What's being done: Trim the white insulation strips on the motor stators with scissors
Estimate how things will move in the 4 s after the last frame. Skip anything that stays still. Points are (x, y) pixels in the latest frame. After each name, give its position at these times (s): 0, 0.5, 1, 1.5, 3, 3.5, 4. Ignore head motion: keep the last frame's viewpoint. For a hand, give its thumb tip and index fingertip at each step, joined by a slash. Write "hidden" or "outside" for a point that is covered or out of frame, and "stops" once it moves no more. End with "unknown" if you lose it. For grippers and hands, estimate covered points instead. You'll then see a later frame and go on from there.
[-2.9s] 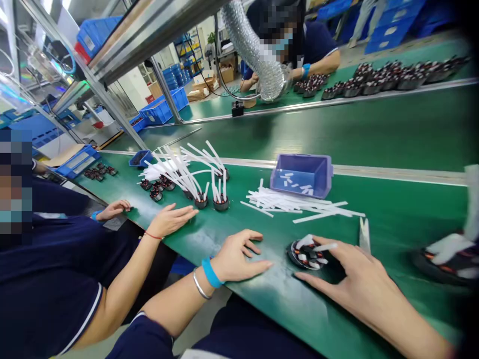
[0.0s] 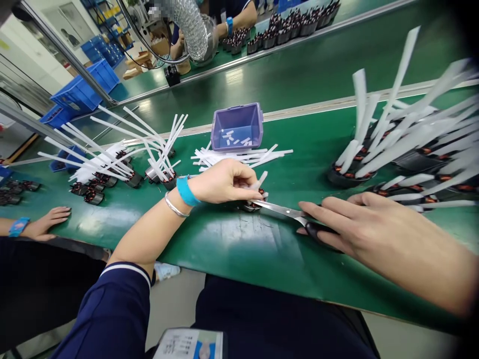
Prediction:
black-handled scissors: (299, 216) (298, 216) (293, 207) (295, 207) hidden hidden outside
motor stator with white strips: (251, 204) (257, 198) (268, 197) (275, 196) (273, 197) outside hidden
left hand: (263, 197)/(249, 199) (251, 196)/(265, 183) (266, 195)/(257, 196) (267, 194)/(262, 197) (268, 214)/(270, 192) outside (429, 222)/(407, 170)
right hand: (321, 229)/(299, 215) (309, 227)/(307, 210) (308, 212)/(303, 202) (327, 201)/(310, 204) unknown

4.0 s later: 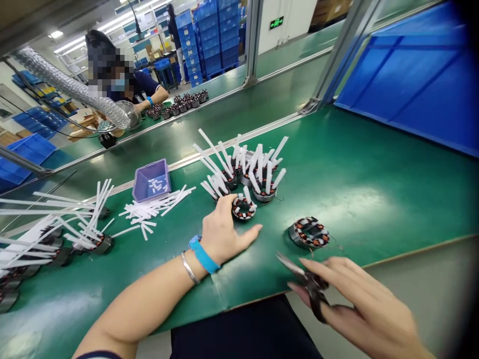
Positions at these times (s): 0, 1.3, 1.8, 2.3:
black-handled scissors: (308, 281) (245, 254) (239, 252) (255, 244)
motor stator with white strips: (243, 208) (207, 235) stops
left hand: (256, 224)/(238, 196) (216, 249)/(200, 240) (208, 240)/(202, 245) (198, 236)/(209, 213)
right hand: (305, 279)/(304, 264) (256, 256)/(247, 241) (252, 248)/(246, 252) (259, 247)/(256, 233)

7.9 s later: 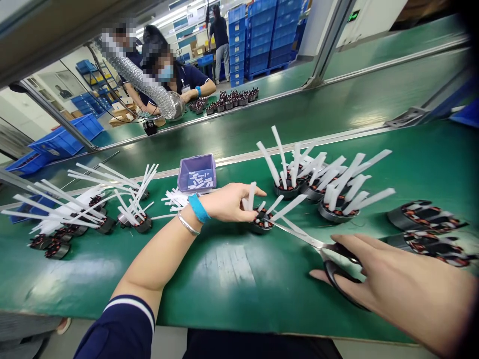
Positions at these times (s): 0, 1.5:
black-handled scissors: (320, 247) (293, 233)
left hand: (256, 217)/(266, 199) (234, 201)/(228, 203)
right hand: (316, 258)/(334, 251) (302, 243)/(311, 239)

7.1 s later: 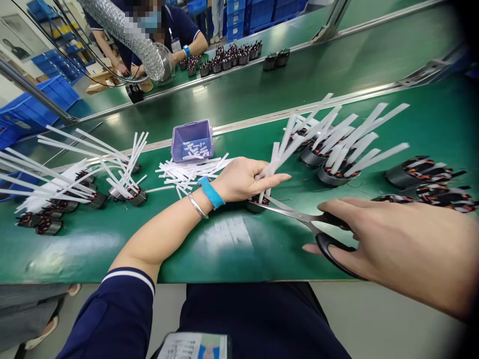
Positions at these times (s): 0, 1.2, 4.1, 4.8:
black-handled scissors: (308, 219) (319, 231) outside (409, 225)
motor stator with white strips: (257, 201) (254, 199) (414, 202) (414, 199)
motor stator with white strips: (337, 175) (337, 175) (337, 175) (309, 181)
left hand: (290, 177)/(258, 188) (261, 162)/(237, 158) (432, 232)/(409, 200) (314, 197)/(292, 183)
right hand: (316, 233)/(337, 225) (316, 253)/(353, 250) (427, 225)/(441, 212) unknown

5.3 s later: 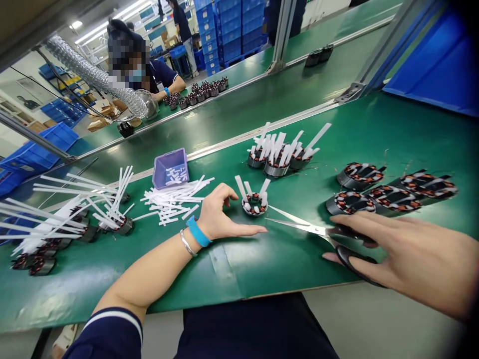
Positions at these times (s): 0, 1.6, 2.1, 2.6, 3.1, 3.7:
black-handled scissors: (322, 231) (308, 213) (284, 200) (289, 196) (321, 254) (305, 242)
motor stator with white strips: (254, 204) (254, 204) (252, 202) (248, 205) (248, 205) (308, 186)
left hand: (268, 233)/(241, 202) (238, 176)/(220, 187) (268, 217)/(254, 186) (252, 182)/(238, 190) (227, 216)/(240, 189) (315, 201)/(305, 178)
right hand: (332, 237)/(331, 220) (313, 230)/(327, 216) (292, 209)/(299, 199) (299, 197)/(306, 197) (340, 262)/(314, 240) (412, 189)/(406, 169)

